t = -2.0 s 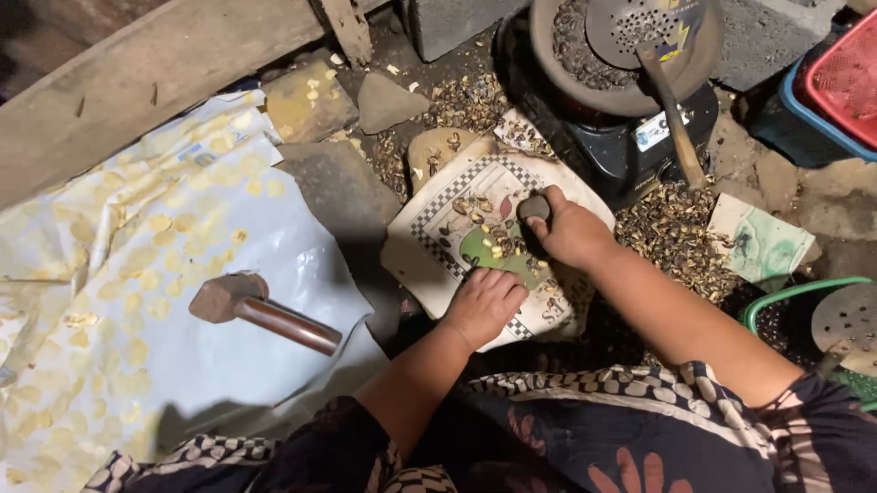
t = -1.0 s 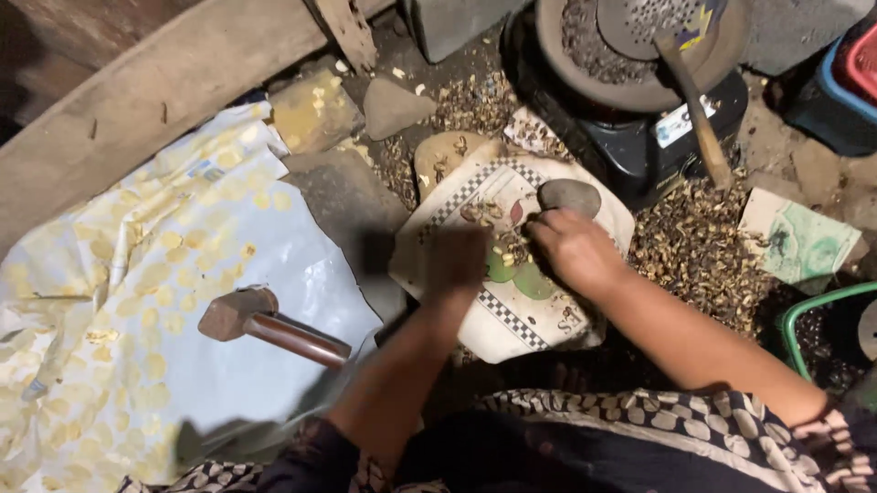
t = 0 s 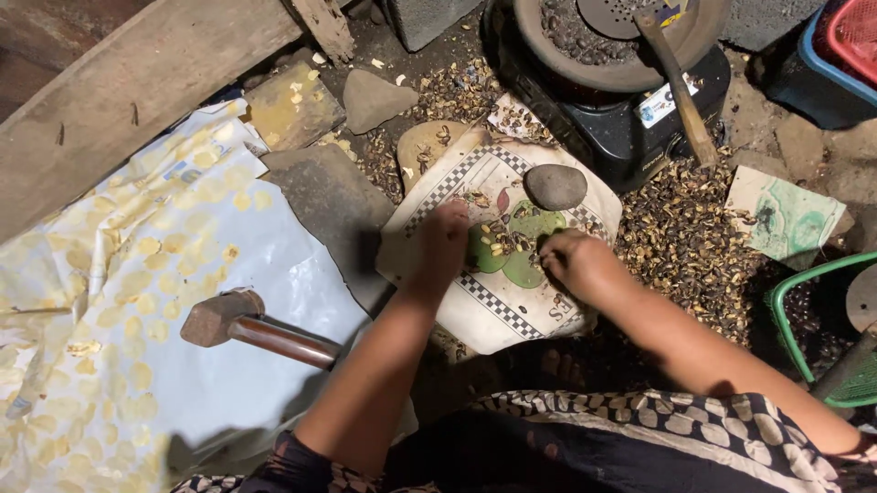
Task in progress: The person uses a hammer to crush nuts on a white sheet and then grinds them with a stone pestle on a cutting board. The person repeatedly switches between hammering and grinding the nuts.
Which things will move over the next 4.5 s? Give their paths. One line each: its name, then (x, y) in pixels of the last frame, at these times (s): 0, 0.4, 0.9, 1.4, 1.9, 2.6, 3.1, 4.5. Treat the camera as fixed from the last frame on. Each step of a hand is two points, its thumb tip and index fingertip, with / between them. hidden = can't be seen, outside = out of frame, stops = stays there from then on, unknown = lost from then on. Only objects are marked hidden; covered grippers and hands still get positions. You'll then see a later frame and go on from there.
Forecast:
handful of pale shelled nut kernels: (496, 244) (496, 244) (496, 244) (496, 244) hidden hidden (481, 240) (447, 235)
left hand: (463, 219)/(472, 213) (487, 259)/(491, 259) (437, 203)/(445, 216) (482, 237)/(490, 239) (427, 212)/(430, 213) (450, 216)/(454, 221) (490, 229)/(496, 240) (447, 208)/(448, 214)
right hand: (549, 267)/(544, 258) (527, 254)/(527, 248) (534, 247)/(533, 243) (529, 237)/(538, 238) (507, 253)/(503, 244) (486, 232)/(486, 223) (514, 232)/(508, 234) (489, 252)/(498, 239)

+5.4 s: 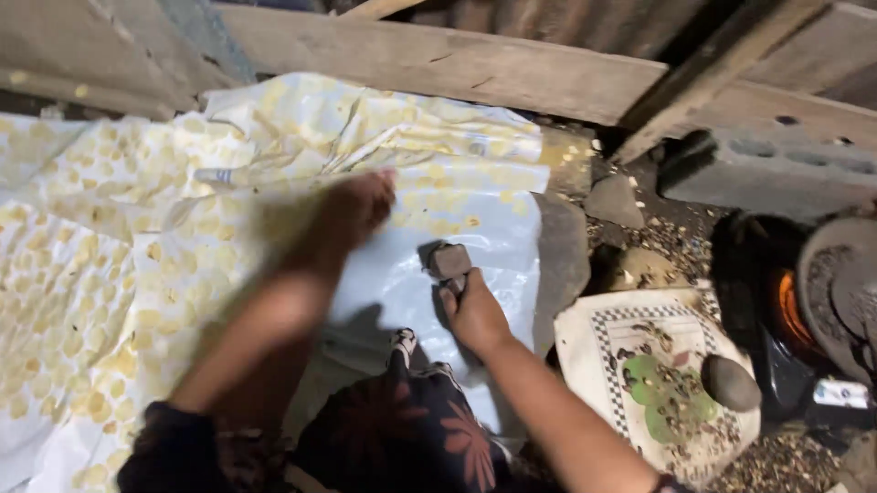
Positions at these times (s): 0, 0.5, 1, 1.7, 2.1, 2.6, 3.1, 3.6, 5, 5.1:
short hammer with brown handle: (455, 277) (522, 254) (501, 203) (542, 200) (545, 229) (515, 222) (612, 246) (555, 223) (501, 228) (515, 218)
handful of pale shelled nut kernels: (374, 201) hidden hidden hidden (417, 215) (417, 215) (417, 215) hidden hidden hidden
left hand: (389, 172)/(399, 173) (469, 211)/(470, 205) (449, 207)/(448, 204) (453, 208)/(458, 206) (480, 218)/(481, 213) (453, 221)/(457, 215) (506, 229)/(511, 222) (422, 205)/(425, 196) (430, 217)/(428, 216) (453, 236)/(449, 232)
right hand: (444, 298)/(464, 281) (504, 266)/(526, 265) (493, 213)/(515, 212) (521, 214)/(539, 221) (531, 236)/(555, 238) (508, 231)/(534, 230) (553, 251)/(571, 264) (533, 232)/(555, 233) (492, 237)/(517, 237) (503, 230)/(521, 232)

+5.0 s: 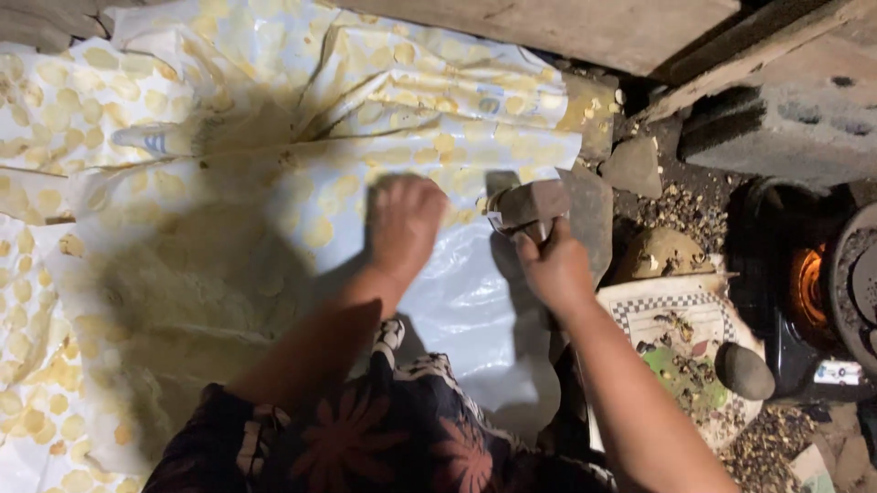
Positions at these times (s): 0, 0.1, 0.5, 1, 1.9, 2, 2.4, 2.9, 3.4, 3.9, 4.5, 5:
short hammer with brown handle: (534, 220) (559, 214) (518, 248) (549, 218) (608, 225) (633, 247) (476, 253) (438, 248) (515, 220) (416, 241) (421, 210) (382, 242)
left hand: (444, 203)/(442, 202) (471, 227)/(468, 222) (456, 224)/(452, 215) (415, 221)/(416, 215) (449, 243)/(443, 235) (452, 238)/(444, 233) (401, 240)/(396, 236) (389, 237)/(386, 232) (384, 231)/(378, 201) (363, 259)/(363, 249) (369, 242)/(355, 238) (332, 258)/(334, 251)
right hand: (522, 232)/(549, 228) (541, 228)/(560, 227) (515, 262)/(533, 269) (518, 229)/(543, 234) (558, 237)/(567, 267) (554, 254)/(550, 288) (463, 266)/(491, 263) (438, 255)/(460, 227) (484, 246)/(492, 273) (411, 261)/(440, 248) (413, 234)/(433, 239) (385, 263)/(414, 250)

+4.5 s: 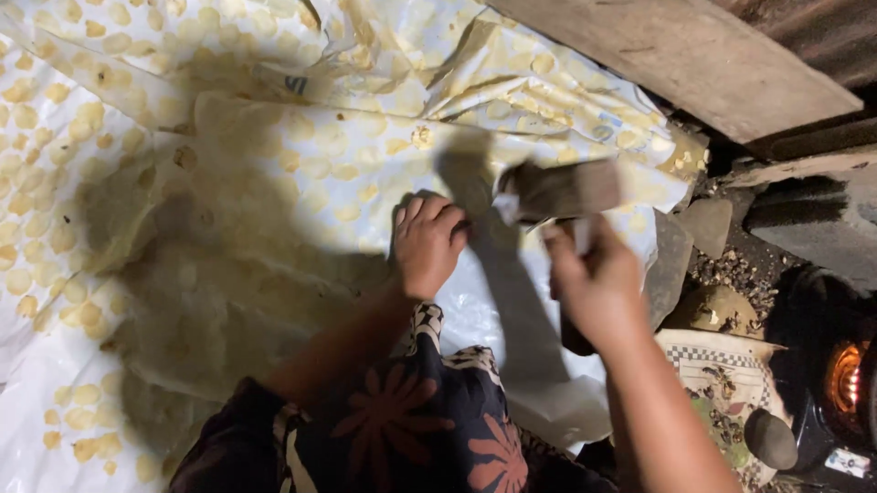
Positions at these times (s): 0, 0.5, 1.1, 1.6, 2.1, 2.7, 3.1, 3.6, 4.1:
short hammer with brown handle: (569, 216) (489, 236) (467, 221) (473, 215) (550, 349) (586, 318) (608, 302) (643, 327) (643, 327)
white plastic sheet with yellow chips: (384, 238) (384, 238) (384, 238) (384, 238) (384, 238) (445, 177) (527, 190) stops
left hand: (474, 232)/(462, 224) (430, 237)/(433, 232) (415, 212)/(414, 182) (397, 219)/(410, 198) (414, 206)/(430, 191) (476, 109)/(470, 110) (528, 221)/(528, 181) (516, 302)/(537, 202) (585, 487)/(591, 444)
right hand: (550, 237)/(563, 246) (486, 256)/(513, 251) (473, 235)/(484, 246) (472, 228)/(498, 229) (537, 366)/(561, 353) (564, 333)/(581, 317) (595, 326)/(613, 299) outside outside

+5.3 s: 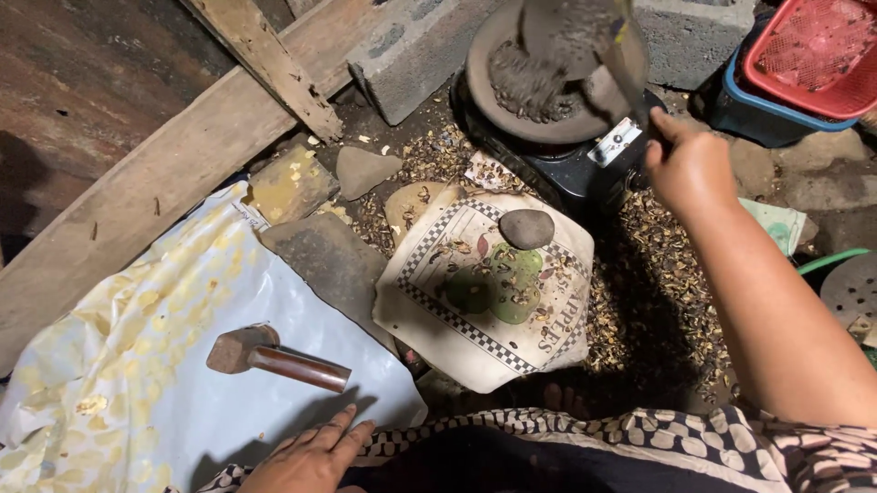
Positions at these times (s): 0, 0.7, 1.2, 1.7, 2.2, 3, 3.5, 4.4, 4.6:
round grey stone pestle: (526, 229) (526, 229) (526, 229) (526, 229) (526, 229) (526, 229) (537, 221) (498, 256) (483, 266)
perforated metal skimmer with wooden handle: (603, 58) (595, 58) (586, 50) (583, 63) (578, 77) (568, 92) stops
left hand: outside/(371, 421) (354, 481)/(368, 421) (362, 480)/(364, 413) (350, 470)/(365, 413) (364, 481)/(369, 412) (471, 317)/(465, 274) (466, 284)/(466, 279) (455, 281)/(455, 265) (458, 279)/(459, 265)
right hand: (655, 149)/(652, 114) (643, 155)/(643, 121) (643, 145)/(642, 116) (646, 153)/(641, 118) (634, 140)/(633, 126) (547, 293)/(552, 288) (525, 234)/(528, 207) (495, 278)/(497, 249) (487, 292)/(481, 263)

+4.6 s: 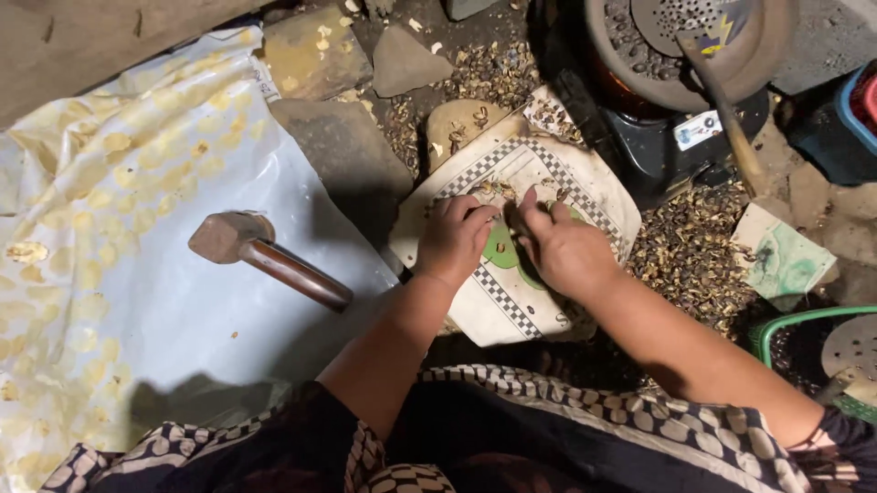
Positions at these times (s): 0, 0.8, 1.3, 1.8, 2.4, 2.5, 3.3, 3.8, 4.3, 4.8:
round grey stone pestle: (522, 219) (533, 222) (498, 219) (517, 231) (512, 200) (498, 206) (512, 204) (479, 205) (490, 198) (580, 223)
left hand: (488, 225)/(495, 210) (503, 221)/(506, 214) (475, 224)/(474, 212) (494, 228)/(488, 216) (475, 220)/(475, 212) (475, 218)/(473, 211) (464, 218)/(470, 205) (468, 230)/(447, 192) (474, 232)/(459, 199) (509, 216)/(507, 217)
right hand: (523, 248)/(524, 215) (533, 245)/(536, 206) (500, 243)/(499, 206) (520, 251)/(517, 212) (512, 222)/(517, 192) (507, 234)/(508, 204) (511, 229)/(520, 196) (486, 233)/(484, 203) (489, 227)/(491, 199) (574, 246)/(587, 214)

